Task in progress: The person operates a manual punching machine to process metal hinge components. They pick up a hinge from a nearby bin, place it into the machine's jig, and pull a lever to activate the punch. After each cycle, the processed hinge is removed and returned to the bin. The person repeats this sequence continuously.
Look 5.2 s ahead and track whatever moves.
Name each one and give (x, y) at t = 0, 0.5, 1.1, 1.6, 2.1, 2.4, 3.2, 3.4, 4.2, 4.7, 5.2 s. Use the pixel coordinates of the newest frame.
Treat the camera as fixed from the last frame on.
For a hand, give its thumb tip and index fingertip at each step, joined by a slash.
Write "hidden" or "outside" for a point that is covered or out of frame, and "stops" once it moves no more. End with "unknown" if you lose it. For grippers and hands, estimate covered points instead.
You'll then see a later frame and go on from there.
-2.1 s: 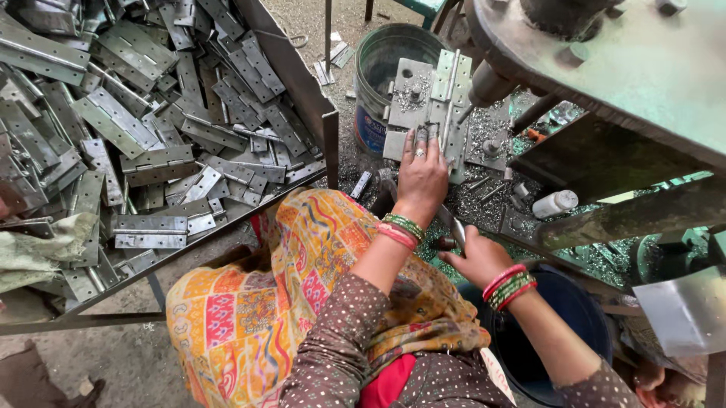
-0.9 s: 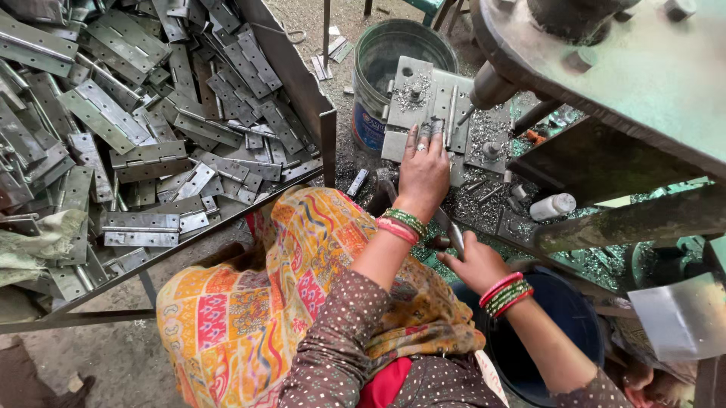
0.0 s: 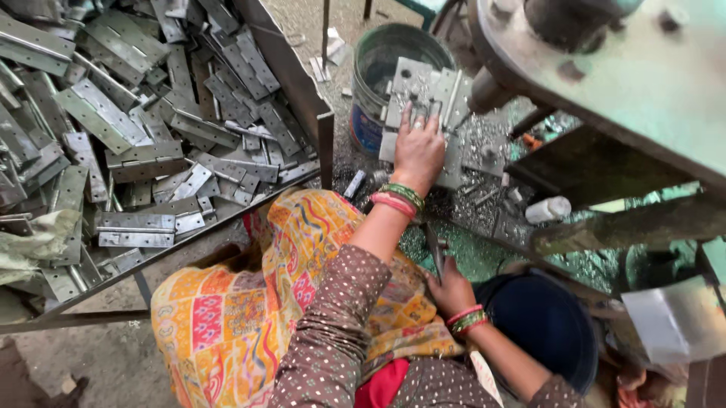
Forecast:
metal machine lever: (432, 240) (451, 238) (451, 238) (451, 238) (439, 239) (433, 247) (433, 246) (437, 230) (421, 240) (419, 230) (432, 220)
steel hinge: (450, 100) (444, 166) (406, 152) (428, 148) (442, 155) (443, 153) (441, 141) (445, 128) (423, 132) (419, 124) (427, 121)
left hand: (435, 142)/(430, 137) (439, 208)/(437, 188) (449, 159)/(451, 156) (432, 174)/(414, 154) (435, 176)/(431, 157) (434, 179)/(431, 156) (440, 170)/(432, 153) (438, 161)/(437, 144) (420, 153)/(421, 138) (407, 152)/(409, 140) (453, 130)/(459, 113)
right hand: (425, 274)/(442, 265) (476, 233)/(489, 220) (483, 245)/(495, 234) (478, 245)/(486, 235) (447, 259)/(464, 244) (429, 283)/(448, 270) (425, 276)/(450, 266) (431, 265)/(457, 257) (416, 278)/(432, 280) (412, 272)/(431, 266) (426, 257)/(433, 249)

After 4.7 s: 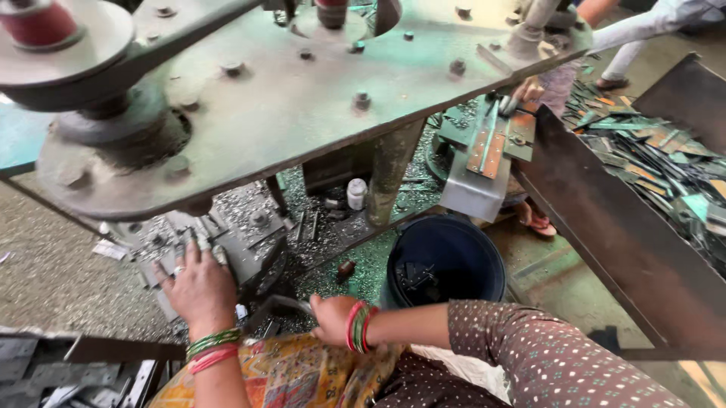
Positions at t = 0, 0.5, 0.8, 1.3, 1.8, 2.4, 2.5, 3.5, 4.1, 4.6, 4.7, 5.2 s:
metal machine lever: (279, 303) (275, 287) (283, 287) (285, 292) (295, 288) (292, 295) (291, 297) (289, 280) (269, 300) (270, 295) (270, 290) (289, 287)
steel hinge: (195, 236) (196, 229) (191, 229) (184, 228) (188, 219) (180, 221) stops
steel hinge: outside outside outside outside outside outside outside outside outside outside outside (226, 253)
left hand: (210, 263)/(202, 253) (221, 215)/(212, 200) (205, 263)/(205, 255) (212, 259)/(200, 250) (210, 251)/(204, 242) (218, 275)/(215, 262) (198, 325)/(188, 319) outside outside outside outside (256, 280)/(216, 271)
right hand: (313, 330)/(322, 308) (308, 309)/(310, 296) (313, 318)/(318, 299) (311, 316)/(321, 286) (320, 310)/(326, 281) (326, 322)/(329, 288) (322, 314)/(324, 283) (340, 278)/(343, 257) (312, 303)/(314, 283) (313, 310)/(316, 282) (312, 306)/(320, 281) (309, 312)/(316, 281)

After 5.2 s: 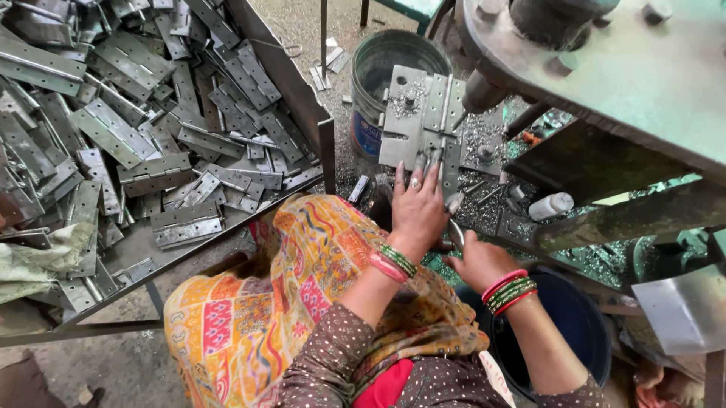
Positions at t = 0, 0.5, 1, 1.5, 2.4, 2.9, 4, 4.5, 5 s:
metal machine lever: (453, 229) (434, 245) (442, 238) (445, 233) (448, 226) (441, 239) (448, 225) (446, 241) (451, 226)
steel hinge: (440, 161) (440, 149) (442, 134) (440, 136) (447, 114) (447, 102) (422, 144) (441, 146) (441, 146)
left hand: (451, 203)/(435, 168) (438, 176)/(433, 153) (439, 162)/(434, 144) (440, 165)/(434, 152) (444, 151)/(440, 140) (442, 137)/(438, 127) (429, 154)/(406, 137) (438, 171)/(433, 150) (437, 171)/(428, 150)
right hand: (446, 260)/(471, 246) (435, 276)/(449, 269) (444, 272)/(465, 265) (444, 266)/(464, 254) (449, 262)/(468, 248) (440, 276)/(459, 269) (463, 240)/(478, 221) (441, 272)/(460, 245) (446, 258)/(468, 241)

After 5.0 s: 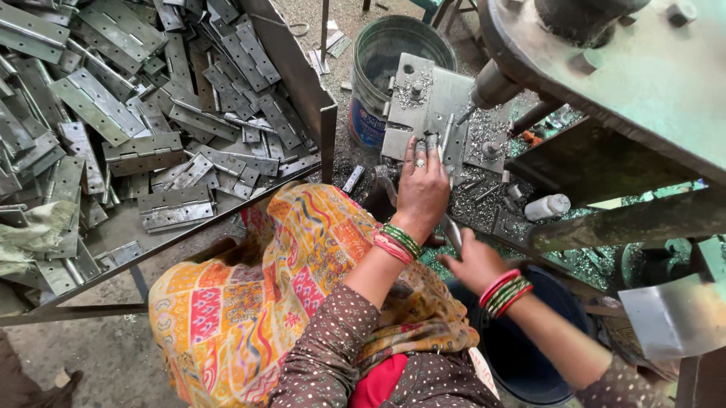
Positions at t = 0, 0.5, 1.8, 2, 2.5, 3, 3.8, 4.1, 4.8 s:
metal machine lever: (448, 227) (450, 226) (440, 231) (435, 242) (434, 225) (436, 219) (445, 232) stops
steel hinge: (446, 145) (447, 134) (450, 103) stops
steel hinge: (177, 210) (177, 210) (177, 210) (177, 210) (177, 210) (165, 211) (431, 159) (439, 160) (441, 149)
left hand: (440, 170)/(432, 148) (450, 160)/(435, 143) (443, 141)/(437, 134) (439, 143)/(439, 135) (229, 164)/(222, 157) (135, 209)/(142, 200) (434, 180)/(432, 150) (451, 199)/(431, 169) (437, 175)/(430, 156)
right hand: (441, 258)/(464, 243) (443, 262)/(469, 250) (435, 269)/(460, 258) (428, 276)/(444, 269) (440, 267)/(466, 261) (452, 270)/(477, 262) (434, 256)/(462, 246) (431, 262)/(464, 249) (434, 265)/(459, 254)

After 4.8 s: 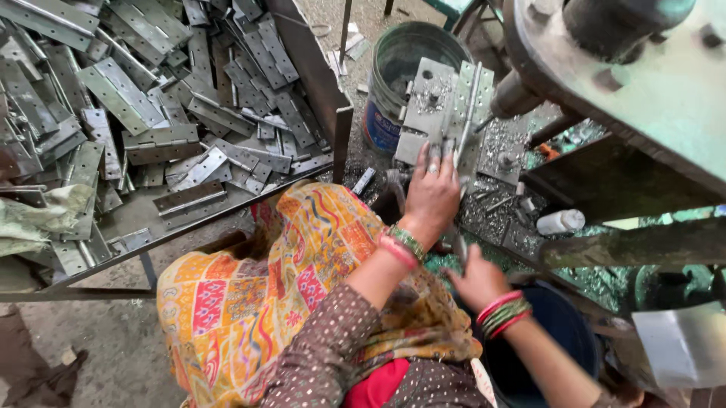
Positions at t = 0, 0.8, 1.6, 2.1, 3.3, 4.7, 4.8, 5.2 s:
steel hinge: (459, 147) (460, 128) (470, 112) (474, 97) (428, 144) (464, 131) stops
left hand: (453, 173)/(447, 154) (455, 164)/(448, 144) (458, 159)/(456, 140) (463, 135)/(454, 124) (475, 164)/(471, 157) (459, 165)/(453, 146) (461, 158)/(456, 139) (460, 163)/(454, 145)
right hand: (445, 265)/(471, 256) (443, 269)/(462, 258) (429, 274)/(449, 267) (435, 271)/(454, 264) (481, 247)/(488, 236) (450, 262)/(476, 248) (445, 266)/(469, 256) (444, 264)/(471, 254)

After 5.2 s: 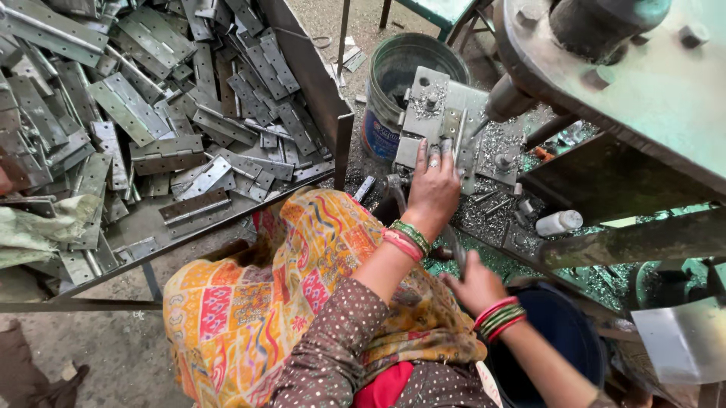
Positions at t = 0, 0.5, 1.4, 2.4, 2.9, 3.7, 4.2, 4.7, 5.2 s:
metal machine lever: (451, 239) (444, 237) (446, 230) (451, 220) (454, 219) (451, 219) (438, 222) (437, 221) (458, 233)
steel hinge: (458, 138) (461, 113) stops
steel hinge: hidden hidden hidden (225, 174) (229, 171) (239, 158) (240, 169) (357, 152) (455, 162)
left hand: (456, 170)/(450, 153) (456, 162)/(447, 153) (353, 190)/(354, 175) (199, 165)/(192, 161) (224, 174)/(225, 163) (239, 169)/(234, 163) (218, 178)/(208, 166) (327, 155)/(324, 138) (446, 198)/(445, 175)
right hand: (445, 269)/(471, 259) (436, 275)/(455, 263) (462, 270)/(474, 257) (494, 256)/(498, 251) (497, 255)/(502, 250) (493, 252)/(497, 249) (473, 252)/(478, 246) (446, 266)/(459, 244) (451, 263)/(469, 238)

